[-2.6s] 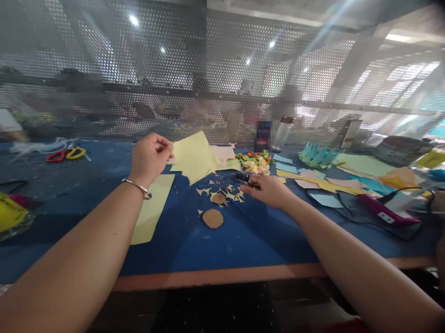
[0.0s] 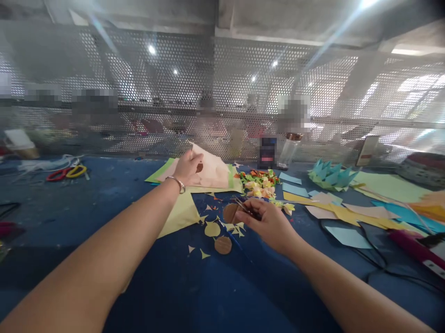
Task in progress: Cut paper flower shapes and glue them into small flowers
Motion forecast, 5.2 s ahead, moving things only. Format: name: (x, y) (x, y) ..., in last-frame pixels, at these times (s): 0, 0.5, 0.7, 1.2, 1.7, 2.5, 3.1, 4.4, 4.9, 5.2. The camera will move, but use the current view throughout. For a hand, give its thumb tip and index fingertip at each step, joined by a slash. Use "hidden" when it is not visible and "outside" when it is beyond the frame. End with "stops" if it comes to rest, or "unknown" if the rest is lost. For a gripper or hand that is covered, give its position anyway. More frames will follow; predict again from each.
pink paper sheet: hidden (205, 190) (202, 188) (207, 191) (199, 191) (204, 188) (202, 189) (199, 185) (205, 179) (208, 182)
larger round cardboard template: (231, 213) (226, 209) (225, 211) (230, 213) (225, 211) (226, 212) (227, 212) (221, 202) (221, 201) (228, 208)
small dark thread snips: (247, 209) (242, 206) (242, 207) (247, 208) (243, 215) (242, 220) (243, 218) (245, 204) (237, 201) (240, 202)
right hand: (237, 213)/(243, 219) (230, 213)/(235, 216) (229, 213)/(234, 216) (232, 212)/(240, 217) (226, 218)/(234, 210) (230, 226)/(229, 205) (230, 225)/(230, 203) (234, 208)/(237, 211) (236, 205)/(241, 220) (237, 205)/(244, 221)

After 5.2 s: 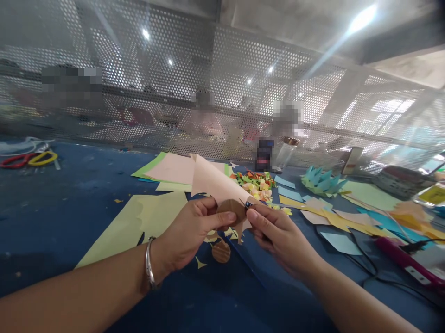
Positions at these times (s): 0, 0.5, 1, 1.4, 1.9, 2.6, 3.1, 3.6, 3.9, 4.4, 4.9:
pink paper sheet: (214, 182) (216, 182) (221, 179) (222, 178) (225, 177) (239, 174) (244, 175) (253, 170) (252, 169) (251, 174) (277, 183)
larger round cardboard template: (232, 212) (230, 214) (230, 212) (229, 211) (228, 210) (221, 205) (228, 214) (227, 211) (226, 211) (222, 208) (227, 212)
left hand: (240, 214)/(236, 216) (241, 215)/(238, 214) (241, 216)/(231, 210) (241, 214)/(241, 207) (238, 214)/(239, 205) (233, 207)/(231, 202) (238, 218)/(235, 211) (238, 214)/(237, 211) (236, 216)/(236, 213) (231, 210)/(231, 210) (234, 219)/(228, 214)
right hand: (247, 210)/(251, 228) (246, 211)/(256, 233) (246, 210)/(251, 233) (246, 210)/(251, 233) (244, 210)/(250, 232) (244, 208)/(246, 230) (243, 210)/(246, 231) (244, 209)/(248, 231) (243, 210)/(247, 231) (242, 208)/(241, 228) (242, 209)/(242, 229)

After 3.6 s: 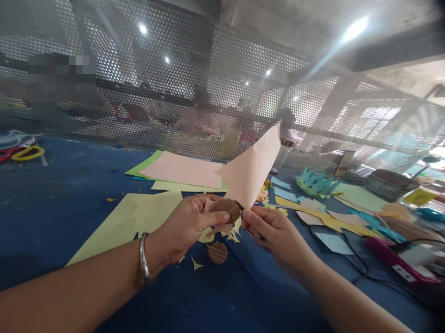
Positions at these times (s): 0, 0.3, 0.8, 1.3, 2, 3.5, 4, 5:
pink paper sheet: (252, 169) (251, 170) (251, 174) (276, 183) (286, 193) (282, 205) (281, 204) (286, 213)
larger round cardboard template: (225, 211) (224, 211) (219, 208) (224, 212) (226, 215) (225, 222) (224, 225) (224, 227)
small dark thread snips: (242, 210) (241, 209) (239, 208) (240, 209) (242, 211) (240, 214) (239, 215) (239, 220)
left hand: (236, 214)/(235, 211) (235, 216)/(234, 213) (229, 210)/(228, 210) (232, 219)/(226, 214) (234, 222)/(230, 221) (231, 230)/(222, 233) (229, 234)/(217, 234) (228, 235)/(230, 237)
right hand: (242, 209)/(246, 231) (241, 210)/(244, 231) (240, 208)/(239, 228) (240, 209)/(239, 229) (242, 212)/(244, 233) (240, 220)/(243, 236) (239, 222)/(240, 235) (240, 224)/(245, 240)

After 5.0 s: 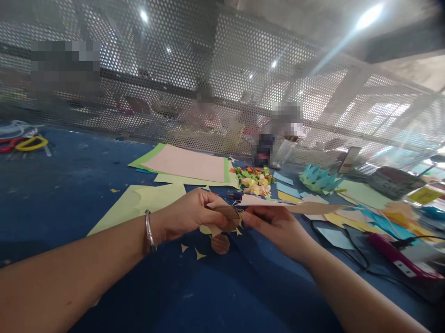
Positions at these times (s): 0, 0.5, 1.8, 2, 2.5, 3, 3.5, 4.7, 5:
pink paper sheet: (289, 206) (288, 207) (295, 197) stops
larger round cardboard template: (227, 218) (226, 219) (226, 215) (227, 211) (233, 199) (228, 193) (233, 199) stops
small dark thread snips: (241, 212) (241, 210) (248, 206) (249, 203) (257, 195) (247, 192) (249, 194) stops
small pink paper cutout: hidden hidden (218, 202) (222, 194) (213, 192) (212, 185) (219, 188) (222, 191) (222, 191)
left hand: (231, 226)/(233, 227) (232, 228)/(232, 228) (231, 224)/(227, 206) (232, 217)/(225, 201) (246, 200)/(243, 198) (239, 194)/(234, 193) (243, 200)/(242, 201) (245, 204)/(241, 207) (243, 203)/(238, 206)
right hand: (242, 216)/(247, 231) (240, 214)/(248, 231) (231, 212)/(236, 216) (232, 210)/(239, 212) (242, 201)/(243, 204) (251, 193)/(245, 211) (250, 197)/(251, 220) (252, 199)/(254, 224) (252, 199)/(254, 223)

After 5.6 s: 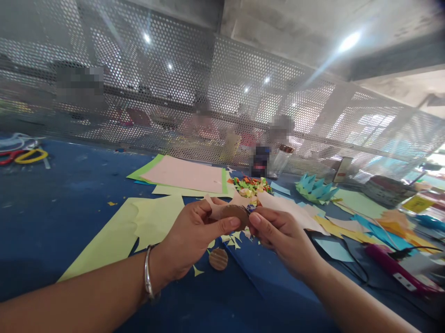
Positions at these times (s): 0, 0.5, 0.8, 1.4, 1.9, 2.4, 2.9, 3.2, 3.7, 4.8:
larger round cardboard template: (234, 217) (233, 218) (233, 218) (232, 218) (231, 223) (228, 223) (227, 223) stops
small dark thread snips: (250, 210) (251, 213) (251, 212) (249, 213) (247, 215) (247, 214) (247, 217) (247, 218) stops
small pink paper cutout: (222, 206) (226, 205) (228, 205) (229, 205) (228, 207) (227, 207) (228, 207) (227, 208) (228, 210) (230, 213)
left hand: (243, 219)/(240, 220) (243, 221)/(243, 225) (243, 221)/(245, 222) (243, 223)/(246, 222) (241, 227)/(246, 229) (240, 229)/(244, 228) (238, 230)/(243, 228) (237, 233)/(246, 222) (235, 235)/(241, 230) (235, 237)/(239, 235)
right hand: (250, 214)/(255, 237) (249, 217)/(253, 236) (248, 217)/(254, 236) (248, 216)/(253, 235) (245, 219)/(251, 237) (245, 219)/(250, 237) (243, 220)/(256, 238) (244, 221)/(253, 238) stops

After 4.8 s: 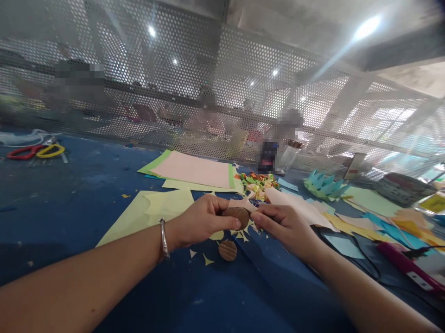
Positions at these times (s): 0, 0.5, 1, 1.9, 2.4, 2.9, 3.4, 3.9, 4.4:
larger round cardboard template: (236, 217) (236, 220) (238, 214) (233, 202) (234, 200) (237, 201) (242, 211) stops
small dark thread snips: (255, 213) (258, 209) (264, 202) (254, 206) (255, 205) (258, 205) (258, 207) (258, 209) (255, 211)
small pink paper cutout: (240, 204) (238, 205) (243, 200) (238, 190) (239, 187) (240, 189) (248, 199) (250, 200) (251, 203)
left hand: (245, 228)/(248, 226) (248, 227)/(250, 229) (250, 223)/(250, 217) (244, 208)/(242, 206) (242, 204)/(240, 202) (246, 207)/(244, 207) (248, 219)/(252, 217) (249, 219)/(249, 221) (247, 222)/(244, 225)
right hand: (251, 214)/(260, 233) (249, 215)/(252, 218) (250, 211)/(253, 214) (257, 201)/(254, 225) (258, 201)/(256, 225) (260, 199)/(257, 224) (258, 202)/(258, 228) (257, 205)/(260, 230) (256, 207)/(260, 231)

